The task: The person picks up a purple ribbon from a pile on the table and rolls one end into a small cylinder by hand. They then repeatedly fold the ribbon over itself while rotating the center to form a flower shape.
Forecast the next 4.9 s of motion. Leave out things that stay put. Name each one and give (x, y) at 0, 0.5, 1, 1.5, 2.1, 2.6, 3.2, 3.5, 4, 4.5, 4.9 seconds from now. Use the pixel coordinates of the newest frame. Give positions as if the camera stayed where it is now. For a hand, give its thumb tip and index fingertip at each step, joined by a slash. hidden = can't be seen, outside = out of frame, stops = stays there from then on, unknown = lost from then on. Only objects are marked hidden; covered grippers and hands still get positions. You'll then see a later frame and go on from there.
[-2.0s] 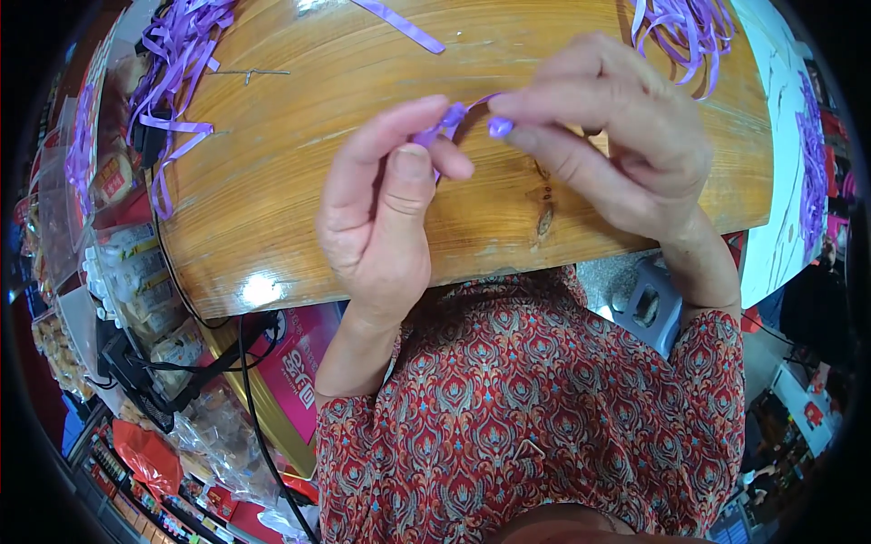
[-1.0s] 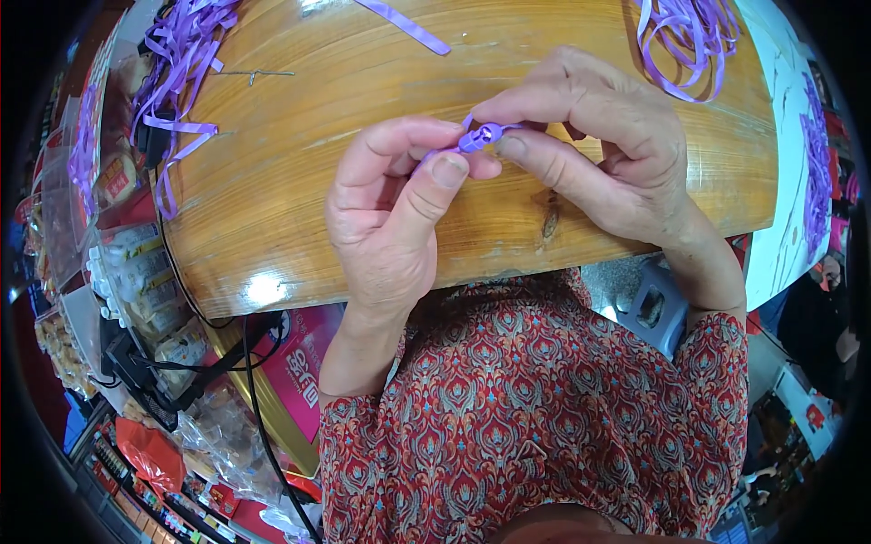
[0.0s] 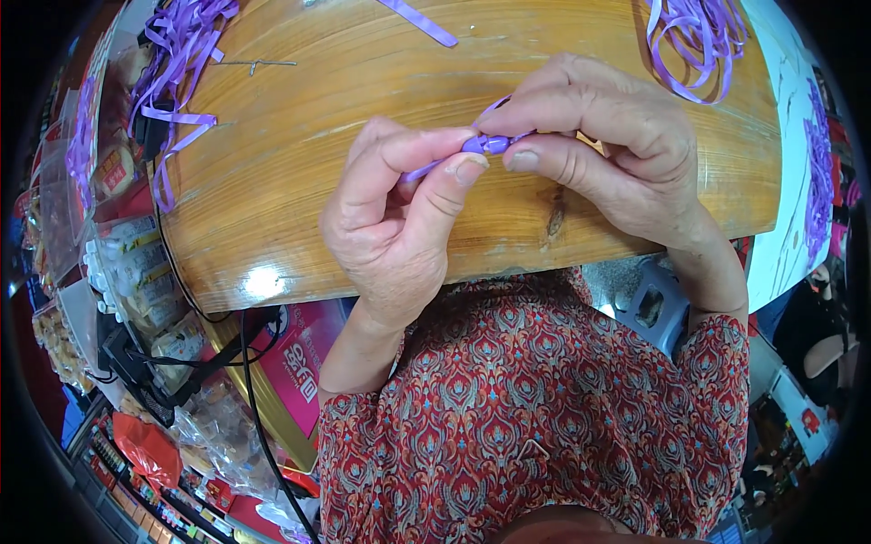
purple satin ribbon: (486, 143) (490, 146) (491, 147) (498, 114) (550, 204) (541, 220) (551, 200) (548, 198) (555, 190) (543, 186) (548, 186)
right hand: (525, 161)/(500, 125) (530, 152)/(514, 125) (523, 157)/(508, 132) (543, 102)/(509, 62) (518, 112)/(472, 39) (523, 176)/(473, 122) (704, 34)/outside (577, 123)/(557, 39) (568, 151)/(561, 108) (567, 148)/(563, 117) (572, 156)/(564, 129)

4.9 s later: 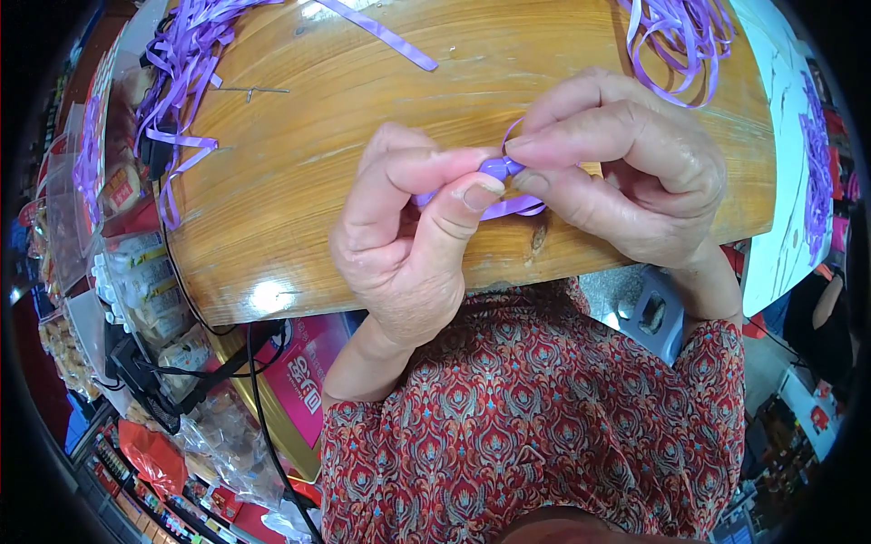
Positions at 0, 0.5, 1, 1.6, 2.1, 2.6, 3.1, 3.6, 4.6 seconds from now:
purple satin ribbon: (517, 205) (521, 210) (523, 214) (526, 195) (533, 232) (527, 232) (527, 235) (742, 50) hidden
left hand: (500, 186)/(485, 159) (506, 191)/(482, 164) (500, 191)/(481, 170) (520, 213)/(499, 184) (517, 211)/(506, 189) (470, 169)/(472, 151) (434, 105)/(414, 50) (487, 125)/(482, 97) (530, 149)/(524, 132)
right hand: (542, 175)/(527, 151) (540, 187)/(536, 151) (540, 180)/(536, 149) (556, 193)/(557, 167) (557, 211)/(574, 179) (532, 204)/(505, 115) (543, 128)/(532, 97) unknown

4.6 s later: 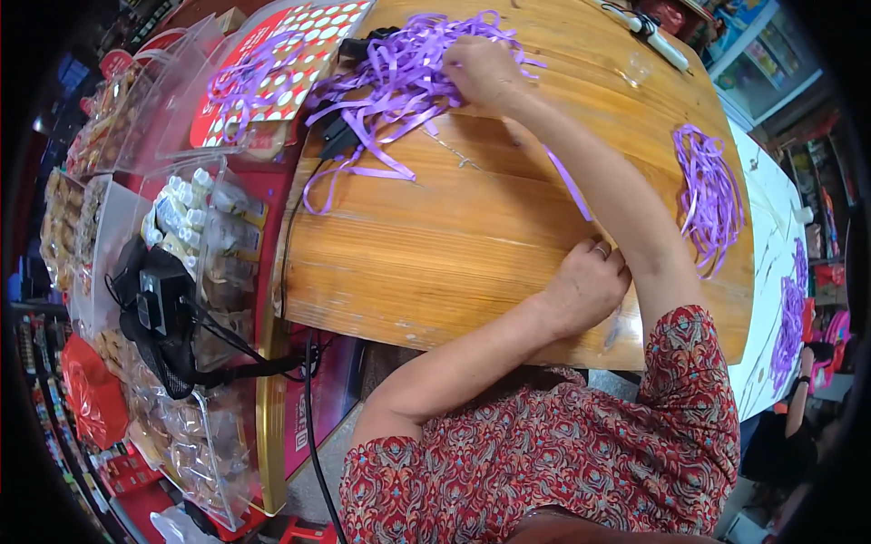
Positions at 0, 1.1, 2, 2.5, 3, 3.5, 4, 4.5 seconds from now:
purple satin ribbon: (442, 75) (633, 229) (636, 265) (604, 320) (627, 245) (619, 224) (569, 242) (569, 241)
left hand: (615, 284)/(614, 273) (512, 154)/(543, 148) (643, 275)/(655, 237) (621, 264)/(626, 253) (618, 244)/(618, 234) (632, 226)/(637, 194) (642, 244)/(642, 244) (641, 251)/(639, 248)
right hand: (448, 63)/(452, 59) (721, 268)/(713, 255) (659, 272)/(667, 234) (632, 267)/(623, 239) (665, 255)/(664, 245) (675, 254)/(672, 241) (689, 244)/(694, 222) (660, 261)/(664, 242)

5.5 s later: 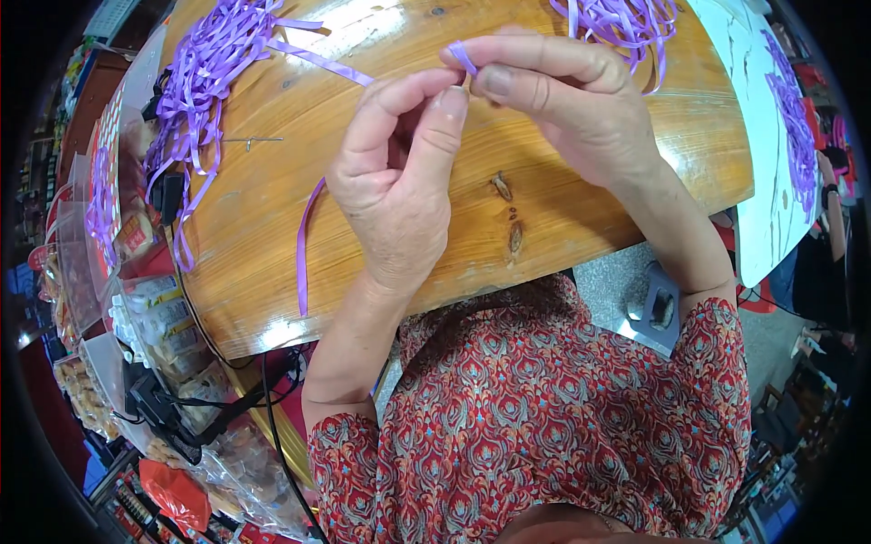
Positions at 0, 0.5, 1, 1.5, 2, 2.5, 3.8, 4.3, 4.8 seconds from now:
purple satin ribbon: (324, 184) (328, 182) (329, 180) (339, 175) (334, 180) (337, 177) (340, 170) (335, 175) (332, 179)
left hand: (451, 97)/(444, 74) (459, 97)/(451, 83) (455, 108)/(453, 93) (468, 111)/(469, 102) (459, 106)/(454, 95) (452, 115)/(451, 92) (465, 121)/(463, 98) (463, 116)/(461, 93) (456, 115)/(453, 93)
right hand: (500, 85)/(459, 43) (486, 96)/(472, 72) (493, 98)/(479, 85) (500, 79)/(480, 68) (504, 100)/(499, 87) (485, 83)/(474, 95) (499, 110)/(492, 92) (522, 127)/(509, 110) (520, 120)/(485, 49)

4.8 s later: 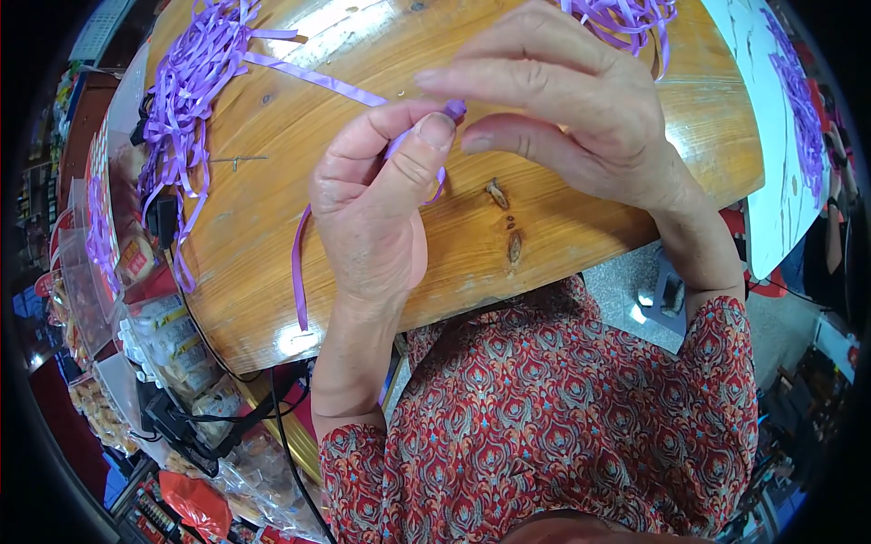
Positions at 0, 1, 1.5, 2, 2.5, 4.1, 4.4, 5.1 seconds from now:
purple satin ribbon: (309, 209) (296, 223) (339, 153) (339, 151) (282, 181) (283, 192) (287, 186) (289, 184)
left hand: (437, 126)/(434, 101) (427, 125)/(421, 111) (368, 127)/(380, 101) (96, 233)/(104, 200) (156, 194)/(126, 193) (405, 110)/(405, 101) (413, 109)/(414, 104) (438, 115)/(427, 102)
right hand: (507, 131)/(458, 54) (487, 123)/(479, 84) (445, 161)/(397, 78) (493, 112)/(459, 108) (556, 43)/(534, 41) (507, 96)/(476, 54) (502, 106)/(479, 81) (519, 80)/(470, 61)

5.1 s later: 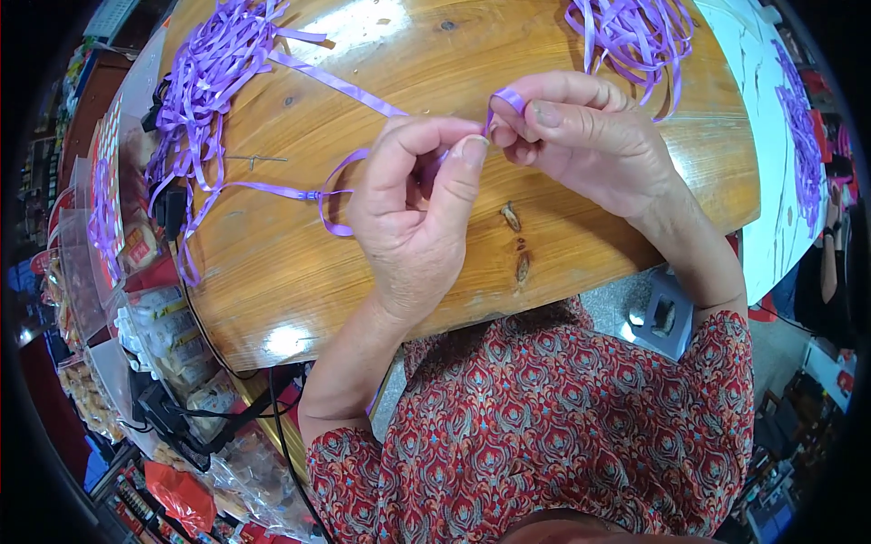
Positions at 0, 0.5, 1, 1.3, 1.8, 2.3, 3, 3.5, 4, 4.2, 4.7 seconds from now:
purple satin ribbon: (321, 194) (325, 199) (329, 195) (330, 198) (338, 196) (335, 198) (356, 197) (349, 195) (375, 191) (378, 188) (356, 187)
left hand: (469, 143)/(460, 129) (469, 139)/(467, 124) (486, 149)/(475, 127) (477, 159)/(478, 137) (492, 177)/(491, 164) (476, 146)/(469, 137) (492, 160)/(481, 141) (477, 150)/(467, 134) (504, 172)/(492, 157) (507, 179)/(495, 160) (477, 174)/(474, 150)
right hand: (549, 119)/(505, 96) (515, 145)/(487, 121) (517, 149)/(494, 110) (513, 163)/(485, 126) (537, 181)/(506, 160) (542, 152)/(537, 118) (535, 160)/(523, 143) (551, 162)/(512, 92) (554, 167)/(523, 150) (565, 177)/(550, 174) (530, 169)/(510, 134)

